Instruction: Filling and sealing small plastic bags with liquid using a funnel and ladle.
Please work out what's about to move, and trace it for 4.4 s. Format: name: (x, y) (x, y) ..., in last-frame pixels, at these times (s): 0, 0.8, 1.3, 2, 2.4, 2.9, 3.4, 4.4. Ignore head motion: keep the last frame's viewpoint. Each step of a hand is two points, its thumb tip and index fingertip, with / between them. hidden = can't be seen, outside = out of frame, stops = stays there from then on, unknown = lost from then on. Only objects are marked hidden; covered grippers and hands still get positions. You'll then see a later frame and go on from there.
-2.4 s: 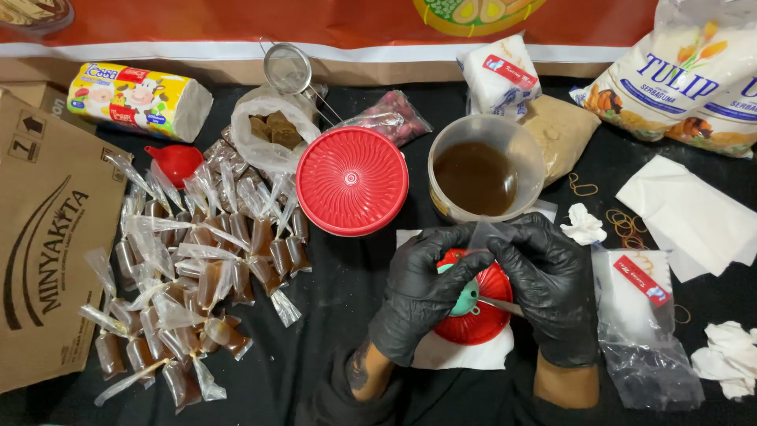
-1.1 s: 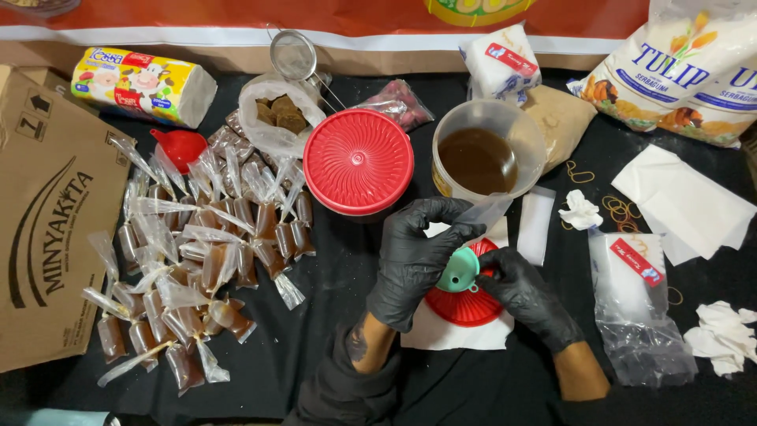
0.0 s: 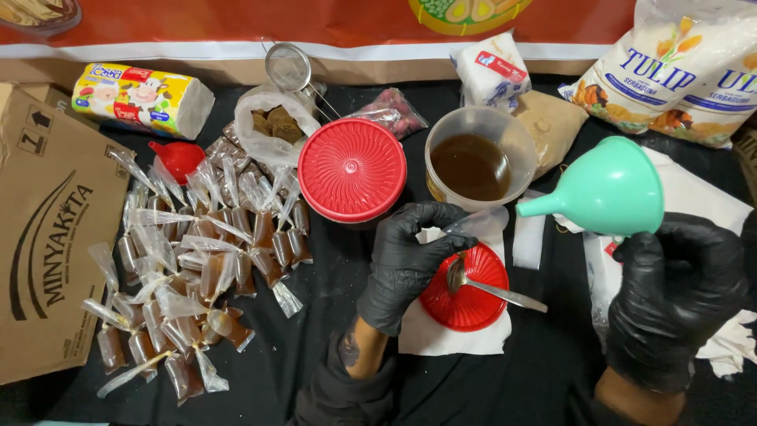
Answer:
mint green funnel: (603, 192) (502, 192) (518, 191) (507, 200) (524, 194) (521, 197) (495, 184) (461, 159)
metal ladle: (487, 289) (487, 289) (487, 289) (487, 289) (487, 289) (487, 289) (487, 289) (480, 274)
small clear plastic bag: (475, 225) (460, 231) (465, 229) (466, 230) (473, 228) (477, 225) (461, 218) (440, 194)
left hand: (471, 238)/(458, 219) (473, 228)/(476, 206) (481, 227)/(482, 210) (485, 233)/(480, 217) (483, 233)/(484, 218) (480, 233)/(487, 207) (470, 217)/(468, 200) (445, 194)/(446, 183)
right hand: (644, 224)/(658, 230) (548, 217)/(539, 209) (560, 218)/(553, 211) (538, 230)/(532, 227) (564, 221)/(558, 217) (561, 226)/(555, 223) (528, 211)/(518, 198) (518, 284)/(511, 271)

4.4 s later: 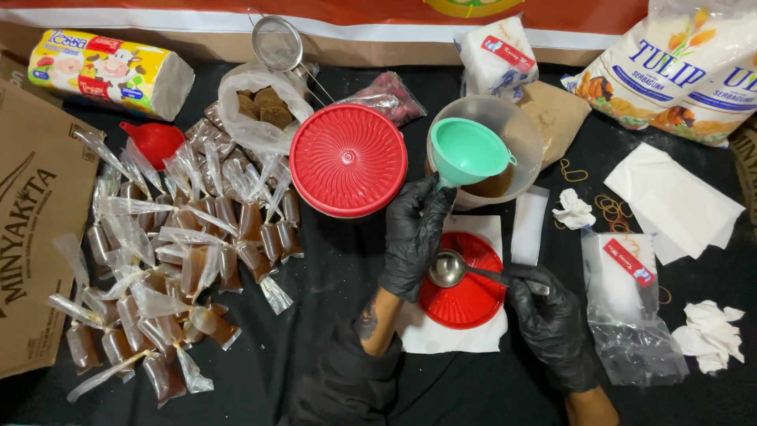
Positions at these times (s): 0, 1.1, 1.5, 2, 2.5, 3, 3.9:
metal ladle: (480, 273) (519, 165) (524, 177) (541, 167) (538, 174) (554, 143) (566, 122)
right hand: (518, 283)/(511, 270) (531, 176)/(526, 162) (561, 154)/(550, 157) (589, 139)/(571, 147) (581, 145)/(565, 154) (604, 109)/(581, 119) (654, 58)/(623, 82)

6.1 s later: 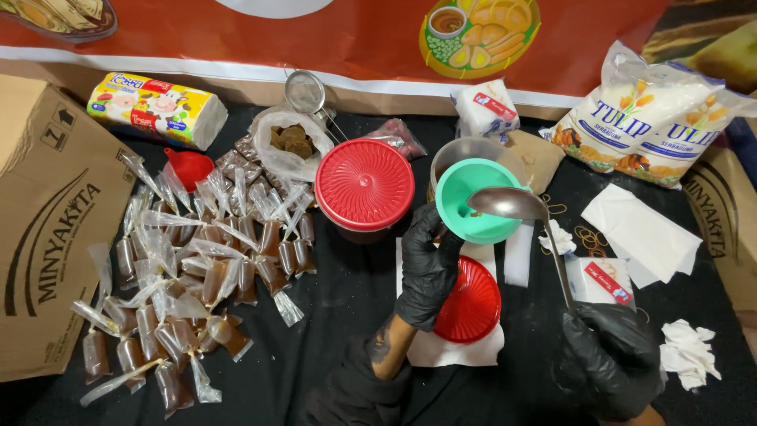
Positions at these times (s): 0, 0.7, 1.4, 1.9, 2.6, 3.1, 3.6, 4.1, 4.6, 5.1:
mint green funnel: (473, 201) (439, 172) (483, 191) (487, 196) (492, 198) (457, 294) stops
metal ladle: (549, 231) (552, 269) (493, 313) stops
small clear plastic bag: hidden hidden hidden hidden (455, 227) (439, 204) (478, 230) (498, 223) (499, 225) (509, 221)
left hand: (465, 222)/(456, 204) (429, 209)/(430, 189) (462, 224)/(465, 210) (469, 224)/(468, 208) (458, 227)/(459, 208) (436, 211)/(447, 203) (470, 235)/(476, 221) (489, 241)/(491, 231) (475, 240)/(486, 235) (477, 242)/(483, 235)
right hand: (538, 404)/(547, 395) (554, 314)/(546, 300) (528, 308)/(559, 260) (517, 260)/(528, 237) (516, 237)/(513, 217) (483, 299)/(487, 317) (492, 254)/(504, 214) (483, 226)/(497, 202) (536, 184)/(531, 184) (578, 165)/(554, 167)

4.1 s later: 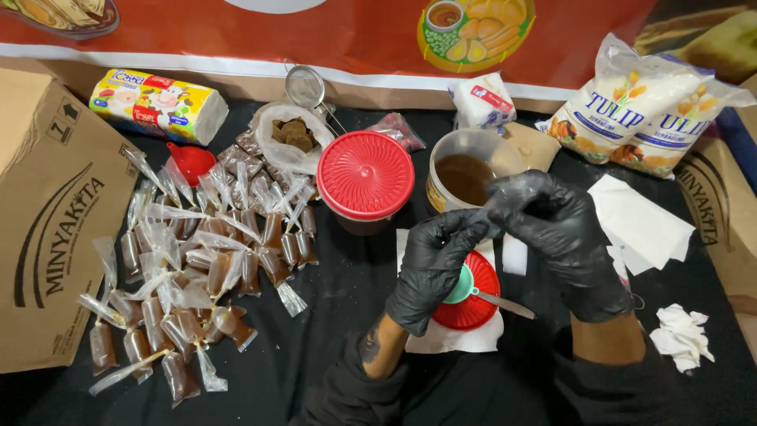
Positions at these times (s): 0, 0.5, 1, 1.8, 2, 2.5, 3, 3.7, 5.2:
small clear plastic bag: (499, 207) (501, 208) (510, 203) (486, 203) (481, 203) (487, 202) (482, 206) (491, 216) (486, 210)
right hand: (485, 210)/(499, 186) (536, 166)/(532, 167) (577, 146)/(553, 150) (476, 187)/(480, 194) (471, 194)/(478, 198) (477, 191)/(486, 196) (478, 194)/(485, 208) (490, 207)/(498, 212) (479, 202)/(490, 199)

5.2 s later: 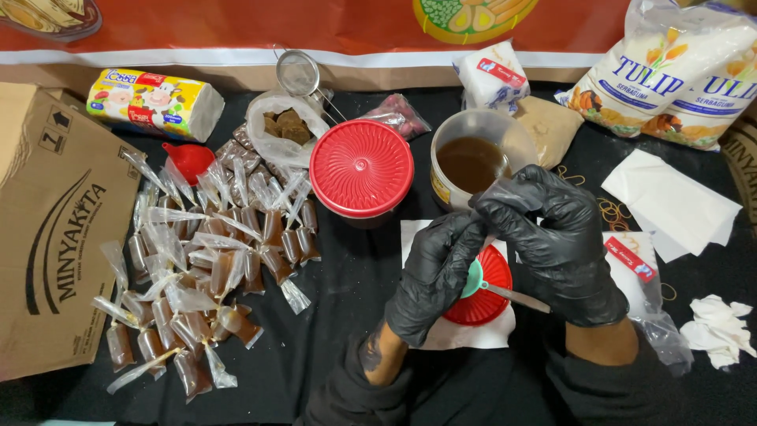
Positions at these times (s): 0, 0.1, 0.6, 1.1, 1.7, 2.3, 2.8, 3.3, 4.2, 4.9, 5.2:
small clear plastic bag: (485, 207) (481, 220) (499, 211) (507, 203) (419, 192) (427, 204) (429, 203) (426, 204) (443, 198) (480, 229) (483, 220)
left hand: (484, 224)/(495, 223) (503, 247)/(484, 220) (500, 226)/(500, 220) (491, 235)/(506, 232) (454, 191)/(473, 211) (452, 205)/(474, 218) (455, 199)/(476, 209) (451, 194)/(473, 204) (449, 205)/(476, 215) (476, 237)/(486, 253) (469, 240)/(486, 244)
right hand: (476, 200)/(488, 197) (478, 197)/(489, 194) (496, 193)/(506, 199) (512, 186)/(503, 181) (441, 255)/(458, 231) (451, 263)/(475, 232) (445, 260)/(473, 228) (452, 261)/(471, 235) (488, 265)/(480, 246) (497, 221)/(489, 210) (510, 214)/(490, 191)

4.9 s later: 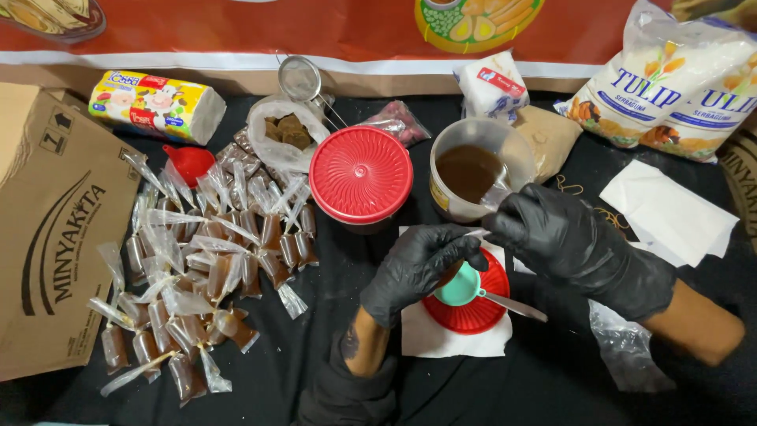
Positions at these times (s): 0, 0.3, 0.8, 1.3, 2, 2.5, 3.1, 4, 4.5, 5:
small clear plastic bag: (479, 232) (482, 223) (400, 200) (397, 201) (402, 209) (458, 219) (472, 226) (473, 228) (488, 226) (471, 219)
left hand: (475, 240)/(485, 256) (468, 243)/(485, 247) (425, 187)/(435, 189) (422, 186)/(431, 185) (417, 203)/(445, 203) (456, 239)/(469, 261) (472, 254)/(475, 200) (476, 243)/(464, 174) (465, 223)/(475, 213) (451, 224)/(460, 217)
right hand: (495, 224)/(488, 214) (508, 217)/(489, 195) (434, 251)/(448, 223) (428, 249)/(450, 219) (457, 246)/(453, 226) (483, 223)/(458, 198) (514, 230)/(500, 215) (565, 207)/(507, 203) (521, 226)/(508, 235) (488, 238)/(479, 214)

